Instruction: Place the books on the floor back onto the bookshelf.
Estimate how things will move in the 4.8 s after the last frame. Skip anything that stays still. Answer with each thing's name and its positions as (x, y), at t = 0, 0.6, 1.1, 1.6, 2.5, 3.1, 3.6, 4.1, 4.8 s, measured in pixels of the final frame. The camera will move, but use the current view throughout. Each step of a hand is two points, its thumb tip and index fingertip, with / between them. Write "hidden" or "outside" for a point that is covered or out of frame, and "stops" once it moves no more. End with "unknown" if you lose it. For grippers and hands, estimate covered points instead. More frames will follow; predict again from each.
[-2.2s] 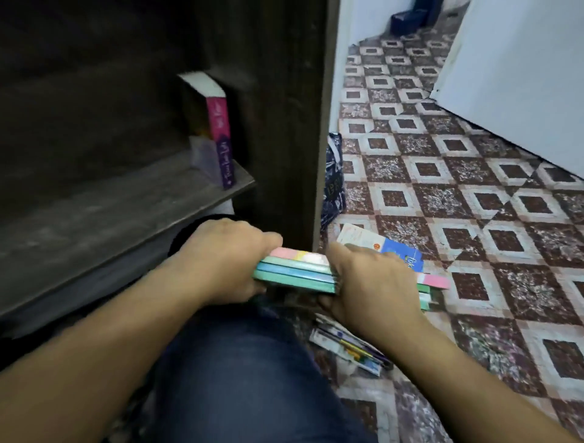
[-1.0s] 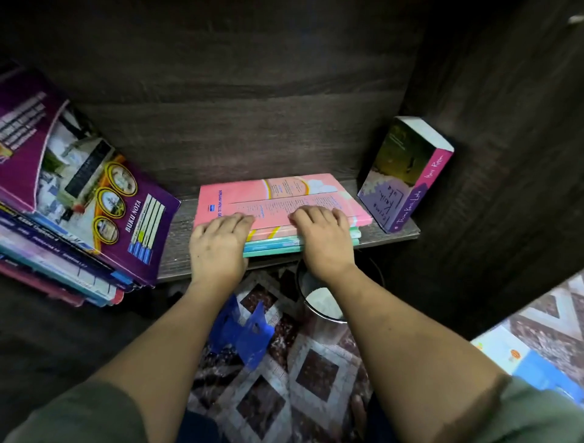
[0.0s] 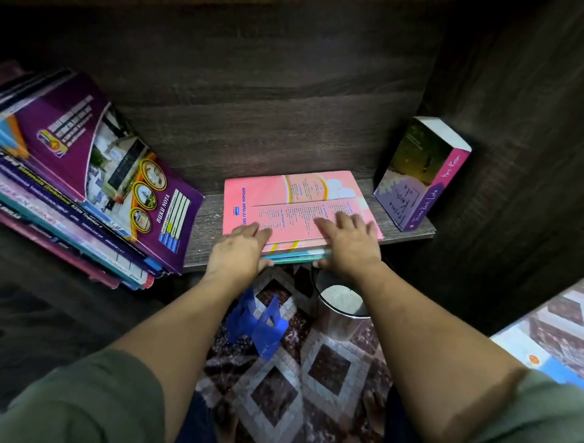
pink workbook: (299, 208) (286, 210) (241, 166) (158, 154) (111, 172) stops
green workbook: (294, 253) (294, 213) (294, 213) (294, 213) (294, 213) (271, 212) (226, 165) (170, 176) (145, 188)
white and turquoise workbooks: (296, 259) (273, 262) (273, 262) (273, 262) (273, 262) (273, 262) (273, 262) (273, 262) (250, 217)
left hand: (271, 257)/(269, 221) (274, 249)/(265, 234) (235, 215)/(226, 193) (138, 163)/(84, 94) (251, 248)/(254, 205) (272, 247)/(266, 230) (208, 192)/(194, 184) (155, 191)/(87, 133) (121, 193)/(41, 140)
right hand: (315, 261)/(319, 214) (330, 243)/(338, 211) (298, 214)/(303, 173) (293, 262)/(288, 229) (309, 259)/(326, 221) (328, 222)/(313, 212) (304, 258)/(302, 240) (325, 270)/(329, 228) (344, 229)/(337, 213)

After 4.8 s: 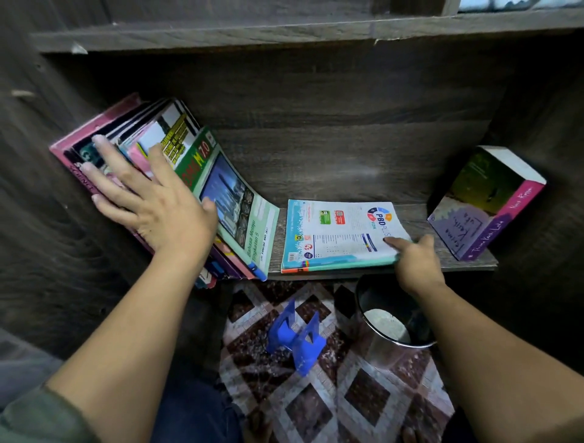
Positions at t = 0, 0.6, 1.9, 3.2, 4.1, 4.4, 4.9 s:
green workbook: (232, 201) (219, 197) (203, 208) (189, 202) (210, 183) (222, 179) (239, 182)
white and turquoise workbooks: (341, 235) (265, 196) (226, 186) (204, 176) (218, 194) (230, 191) (246, 198)
purple notebooks: (187, 222) (187, 222) (187, 222) (187, 222) (187, 222) (202, 212) (196, 220)
left hand: (207, 203)/(159, 157) (171, 168)/(113, 128) (162, 164)/(141, 126) (146, 176)/(119, 139) (172, 169)/(146, 138) (186, 161)/(167, 131) (167, 171)/(135, 143)
right hand: (398, 253)/(390, 236) (289, 184)/(274, 176) (227, 274)/(238, 209) (212, 237)/(203, 173) (205, 192)/(197, 155) (215, 189)/(214, 153) (235, 190)/(234, 155)

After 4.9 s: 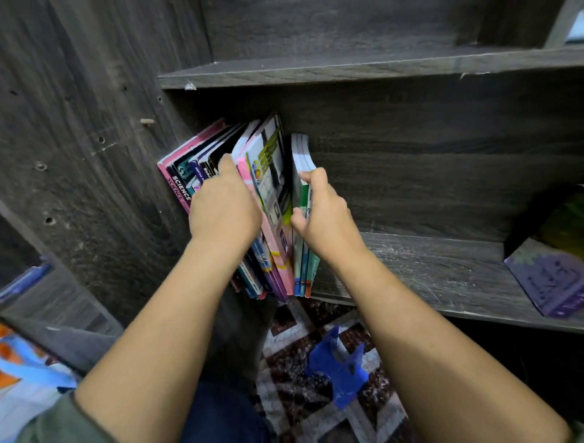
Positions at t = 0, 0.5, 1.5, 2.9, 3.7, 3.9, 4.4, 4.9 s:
green workbook: (303, 203) (322, 222) (362, 224) (308, 213) (232, 204) (231, 209) stops
white and turquoise workbooks: (309, 219) (320, 249) (350, 272) (320, 212) (263, 195) stops
purple notebooks: (258, 233) (248, 261) (283, 334) (272, 205) (246, 217) stops
pink and white Anjakan book: (249, 276) (249, 276) (249, 276) (249, 276) (249, 276) (249, 276) (242, 261) (235, 251)
left hand: (242, 188)/(220, 162) (220, 219)/(204, 208) (256, 251)/(235, 252) (240, 172)/(217, 144) (212, 206)/(208, 163) (199, 205)/(162, 165) (212, 202)/(190, 183) (212, 214)/(180, 198)
right hand: (299, 210)/(302, 177) (310, 211)/(313, 181) (311, 213)/(309, 177) (295, 256)/(325, 215) (265, 277)/(292, 225) (274, 277)/(294, 228) (274, 267)/(290, 227) (280, 274)/(292, 227)

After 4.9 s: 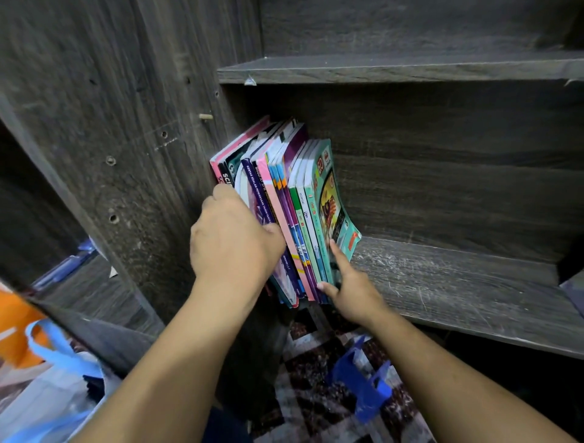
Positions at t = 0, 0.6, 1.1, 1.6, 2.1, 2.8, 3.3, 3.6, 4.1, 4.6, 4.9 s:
pink workbook: (285, 227) (285, 227) (285, 227) (285, 227) (285, 227) (283, 202) (273, 271) stops
green workbook: (304, 228) (304, 228) (304, 228) (304, 228) (304, 228) (303, 225) (280, 226) stops
white and turquoise workbooks: (326, 212) (326, 212) (326, 212) (326, 212) (326, 212) (313, 224) (289, 225) stops
purple notebooks: (294, 226) (294, 226) (294, 226) (294, 226) (294, 226) (298, 191) (265, 181) stops
pink and white Anjakan book: (274, 256) (277, 313) (386, 376) (356, 223) (334, 213) (339, 214) (327, 209) (317, 208) (309, 211) stops
dark teal workbook: (276, 281) (265, 354) (345, 403) (336, 251) (314, 235) (320, 231) (298, 225) stops
left hand: (263, 218)/(231, 199) (256, 262)/(238, 202) (360, 267)/(375, 210) (337, 188)/(319, 154) (289, 197)/(231, 161) (314, 185)/(262, 153) (260, 209)/(248, 145) (264, 202)/(251, 144) (271, 223)/(252, 148) (269, 223)/(243, 143) (293, 224)/(241, 146)
right hand: (318, 282)/(333, 234) (326, 292)/(332, 243) (407, 287)/(385, 261) (340, 311)/(348, 252) (313, 297)/(345, 243) (297, 288)/(324, 234) (315, 259)/(325, 208) (322, 227)/(328, 208) (322, 222)/(319, 204) (296, 270)/(310, 210) (300, 270)/(310, 211)

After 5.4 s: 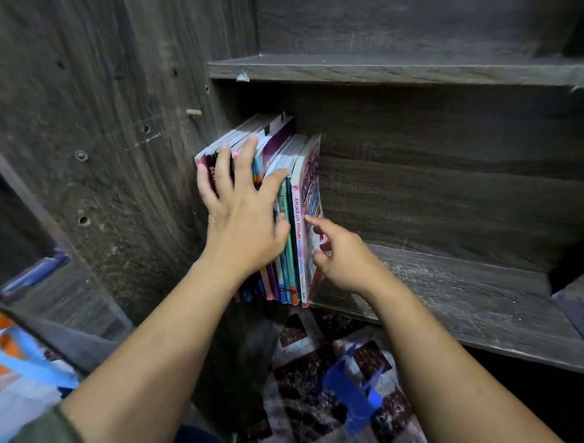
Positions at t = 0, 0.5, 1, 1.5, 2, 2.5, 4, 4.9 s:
pink workbook: (267, 283) (267, 283) (267, 283) (267, 283) (267, 283) (267, 283) (267, 283) (240, 190)
green workbook: (279, 269) (279, 269) (279, 269) (305, 219) (339, 219) (337, 214) (279, 231) (271, 248)
white and turquoise workbooks: (286, 251) (286, 251) (286, 251) (315, 263) (366, 258) (370, 221) (287, 228) (279, 283)
pink and white Anjakan book: (306, 219) (306, 219) (306, 225) (325, 274) (373, 271) (377, 225) (303, 223) (304, 266)
dark teal workbook: (292, 228) (290, 179) (279, 284) (264, 310) (284, 287) (301, 214) (272, 228) (272, 228)
left hand: (277, 218)/(279, 176) (299, 230)/(293, 199) (263, 255)/(279, 176) (235, 273)/(264, 189) (254, 234)/(271, 161) (311, 224)/(292, 168) (235, 207)/(221, 154) (220, 193)/(203, 211)
right hand: (312, 251)/(304, 212) (317, 244)/(306, 202) (299, 233)/(300, 163) (312, 190)/(322, 185) (364, 200)/(381, 178) (339, 225)/(399, 172) (283, 259)/(305, 207) (277, 203)/(262, 144)

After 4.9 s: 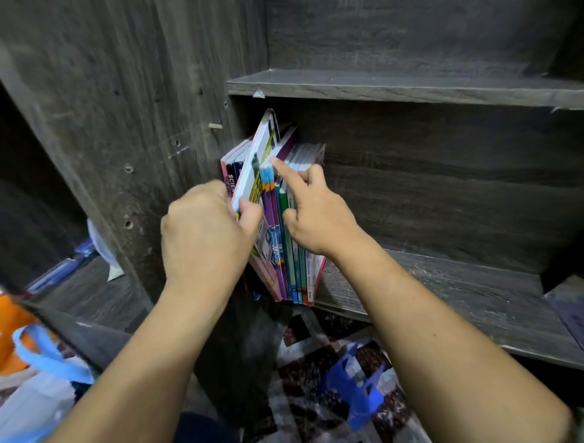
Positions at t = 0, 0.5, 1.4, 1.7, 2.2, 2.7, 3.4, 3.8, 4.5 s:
pink workbook: (255, 196) (258, 247) (213, 325) (205, 320) (240, 254) (243, 196) (245, 189) stops
pink and white Anjakan book: (314, 265) (314, 265) (315, 213) (319, 216) (317, 156) (314, 217) stops
left hand: (241, 200)/(225, 215) (239, 230)/(233, 147) (177, 313)/(180, 247) (177, 284)/(177, 219) (218, 155)/(222, 132) (245, 189)/(213, 150) (295, 246)/(246, 212) (291, 236)/(249, 196) (301, 246)/(260, 203)
right hand: (288, 208)/(275, 154) (282, 202)/(274, 154) (231, 194)/(260, 147) (242, 208)/(270, 147) (261, 209)/(292, 150) (284, 230)/(297, 157) (300, 281)/(318, 224) (292, 285)/(314, 222) (289, 285)/(313, 226)

